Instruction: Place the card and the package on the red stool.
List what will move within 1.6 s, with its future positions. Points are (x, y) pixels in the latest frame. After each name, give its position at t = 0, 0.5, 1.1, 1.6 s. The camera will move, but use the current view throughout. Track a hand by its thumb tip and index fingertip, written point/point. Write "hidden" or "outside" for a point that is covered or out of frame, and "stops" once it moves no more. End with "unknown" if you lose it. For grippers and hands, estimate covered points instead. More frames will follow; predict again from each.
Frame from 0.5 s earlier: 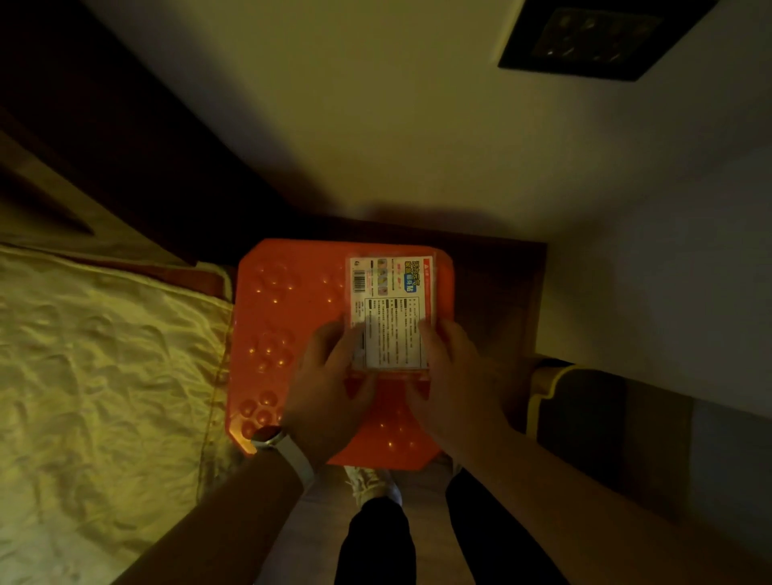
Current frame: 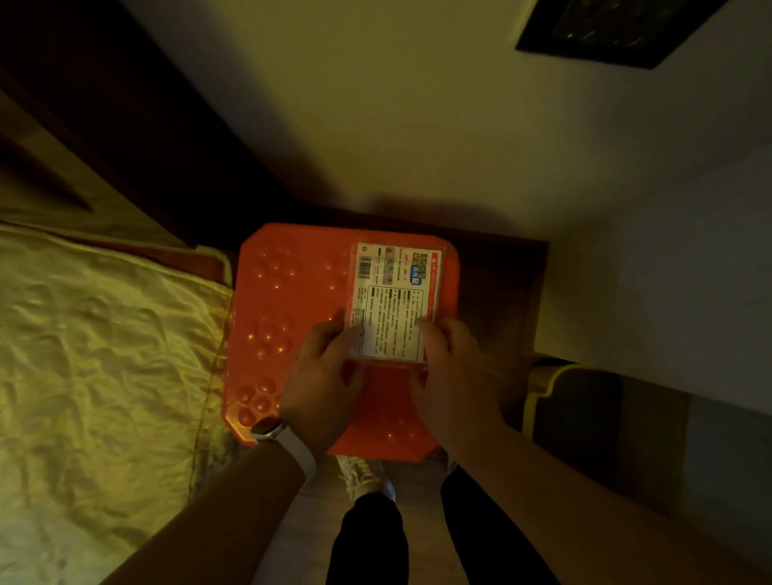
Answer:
left hand: (360, 368)/(358, 328) (355, 365)/(354, 322) (387, 267)/(355, 212) (375, 264)/(351, 212)
right hand: (413, 368)/(422, 314) (402, 368)/(418, 312) (409, 273)/(423, 235) (418, 270)/(427, 239)

